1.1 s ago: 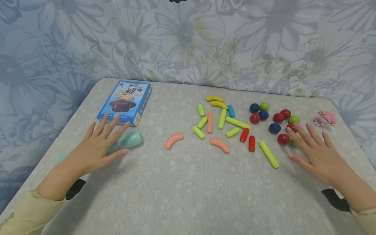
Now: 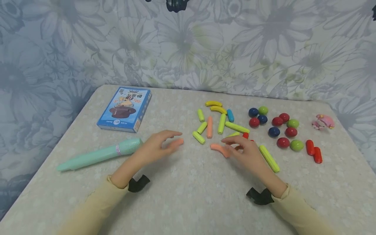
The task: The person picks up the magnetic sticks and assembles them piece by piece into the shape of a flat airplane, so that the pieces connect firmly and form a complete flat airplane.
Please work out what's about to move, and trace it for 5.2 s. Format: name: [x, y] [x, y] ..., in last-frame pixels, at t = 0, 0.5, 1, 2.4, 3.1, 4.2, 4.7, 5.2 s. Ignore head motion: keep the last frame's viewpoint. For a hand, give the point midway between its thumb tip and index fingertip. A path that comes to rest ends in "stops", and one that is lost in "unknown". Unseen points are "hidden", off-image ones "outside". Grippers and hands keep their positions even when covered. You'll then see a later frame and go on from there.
curved pink magnetic stick: [175, 143] [176, 146] [182, 153] [191, 163] [189, 178] [186, 175] stops
curved pink magnetic stick: [220, 149] [217, 151] [218, 154] [208, 154] [203, 160] [200, 155] stops
left hand: [176, 140] [174, 145] [181, 154] [189, 158] [194, 162] [187, 159] stops
right hand: [219, 144] [211, 150] [210, 154] [204, 155] [200, 158] [245, 144] stops

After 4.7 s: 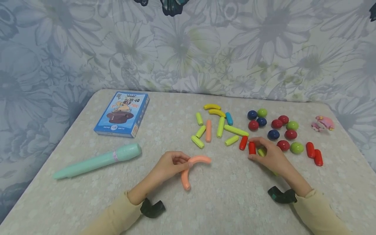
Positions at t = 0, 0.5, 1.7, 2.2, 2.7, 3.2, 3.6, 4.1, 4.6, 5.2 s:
short red magnetic stick: [252, 149] [252, 147] [215, 158] [223, 155] [221, 154] [219, 156] [226, 155] [220, 164] [213, 160] [215, 154]
right hand: [244, 148] [244, 146] [215, 157] [215, 154] [215, 151] [216, 153] [221, 147] [211, 160] [207, 161] [210, 154]

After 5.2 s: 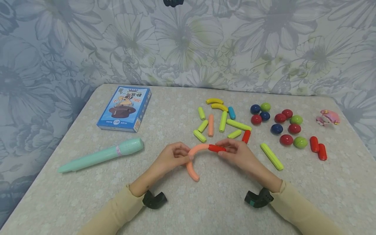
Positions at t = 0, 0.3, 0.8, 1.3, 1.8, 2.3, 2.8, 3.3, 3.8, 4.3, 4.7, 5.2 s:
curved pink magnetic stick: [192, 172] [193, 172] [192, 174] [188, 178] [188, 177] [187, 177] [186, 178] [186, 180] [186, 183] [177, 186] [174, 187] [172, 187]
curved pink magnetic stick: [198, 148] [197, 148] [195, 149] [186, 160] [183, 160] [183, 160] [182, 160] [183, 162] [180, 164] [174, 167] [170, 166] [169, 166]
short red magnetic stick: [217, 149] [216, 146] [212, 148] [207, 150] [204, 147] [204, 147] [203, 147] [204, 149] [201, 150] [194, 151] [190, 151] [189, 151]
red magnetic ball: [256, 119] [256, 119] [256, 119] [256, 119] [256, 119] [256, 122] [254, 121] [224, 145] [215, 148] [205, 149] [202, 150] [201, 150]
left hand: [187, 155] [187, 156] [192, 152] [198, 150] [195, 148] unknown
right hand: [212, 149] [214, 147] [212, 146] [212, 147] [253, 118] [250, 119] [248, 118] [219, 141] [210, 146] [204, 146] [201, 139] [199, 140]

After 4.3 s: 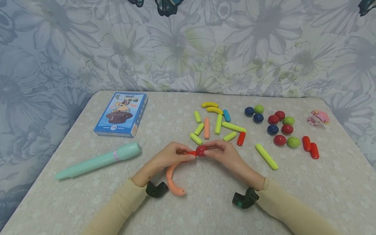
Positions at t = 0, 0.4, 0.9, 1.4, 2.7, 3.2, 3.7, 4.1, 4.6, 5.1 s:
curved pink magnetic stick: [175, 189] [171, 189] [170, 189] [168, 193] [169, 196] [171, 196] [174, 196] stops
curved pink magnetic stick: [172, 169] [167, 169] [166, 168] [165, 174] [167, 176] [171, 173] [174, 171] stops
short red magnetic stick: [190, 153] [187, 153] [186, 153] [189, 158] [190, 162] [190, 166] [192, 165] stops
red magnetic ball: [201, 151] [198, 151] [198, 151] [201, 158] [204, 162] [205, 164] [207, 163] stops
short lime magnetic stick: [196, 138] [196, 138] [196, 139] [210, 141] [202, 148] [202, 150] [204, 148] stops
dark blue magnetic ball: [273, 130] [273, 130] [273, 130] [273, 130] [273, 130] [273, 130] [273, 130] [273, 130] [273, 130] [265, 124]
left hand: [190, 156] [187, 157] [186, 157] [188, 162] [192, 165] [196, 160] [201, 155] stops
right hand: [200, 148] [197, 141] [195, 142] [208, 137] [196, 141] [196, 142] [198, 140] [238, 125] [268, 126] [257, 124]

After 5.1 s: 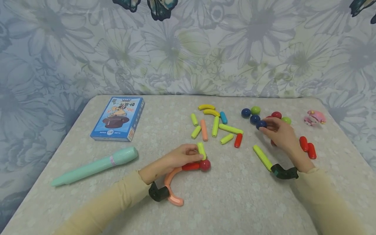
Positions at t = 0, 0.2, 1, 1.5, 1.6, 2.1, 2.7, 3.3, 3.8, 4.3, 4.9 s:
red magnetic ball: [205, 165] [207, 167] [207, 170] [206, 171] [206, 171] [209, 171] [209, 171] stops
short lime magnetic stick: [202, 151] [204, 152] [205, 155] [206, 156] [206, 155] [208, 157] stops
dark blue magnetic ball: [261, 125] [232, 128] [206, 140] [205, 141] [205, 141] [208, 141] [207, 141] stops
left hand: [199, 156] [201, 156] [202, 157] [201, 157] [201, 154] [204, 146] stops
right hand: [254, 125] [228, 127] [202, 138] [202, 139] [202, 139] [212, 137] [288, 133] [245, 132] [220, 122] [210, 113] [214, 109]

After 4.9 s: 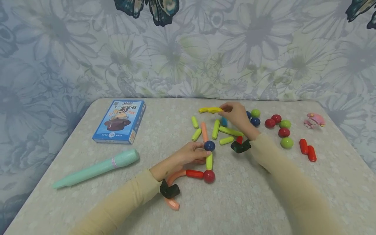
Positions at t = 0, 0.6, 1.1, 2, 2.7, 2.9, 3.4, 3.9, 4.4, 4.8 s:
curved pink magnetic stick: [171, 203] [171, 203] [171, 203] [168, 202] [161, 211] [159, 211] [156, 211] [155, 210] stops
curved pink magnetic stick: [176, 175] [176, 175] [176, 175] [178, 175] [169, 179] [167, 179] [166, 179] [166, 178] [163, 179] [154, 189]
short red magnetic stick: [194, 174] [194, 174] [194, 173] [194, 176] [185, 181] [183, 180] [180, 180] stops
red magnetic ball: [209, 176] [209, 176] [209, 175] [209, 179] [200, 181] [198, 180] [196, 180] [195, 181] stops
short lime magnetic stick: [209, 161] [209, 161] [209, 160] [209, 163] [199, 166] [196, 164] [195, 165] [195, 165] [193, 165] [192, 165]
dark blue magnetic ball: [209, 146] [210, 145] [209, 145] [209, 149] [198, 151] [195, 150] [193, 150] [194, 150] [192, 152] [191, 151]
curved yellow magnetic stick: [216, 110] [221, 135] [217, 135] [219, 134] [208, 137] [204, 135] [203, 136] [205, 137] [202, 138] [202, 137]
green magnetic ball: [287, 143] [287, 143] [287, 143] hidden [286, 142] [286, 141] [229, 141] [220, 140] [219, 140] [216, 138]
left hand: [205, 151] [205, 150] [205, 150] [209, 142] [198, 144] [195, 143] [193, 143] [194, 143] [194, 147] [194, 142]
right hand: [214, 112] [222, 132] [217, 130] [257, 133] [279, 143] [276, 141] [223, 139] [213, 139] stops

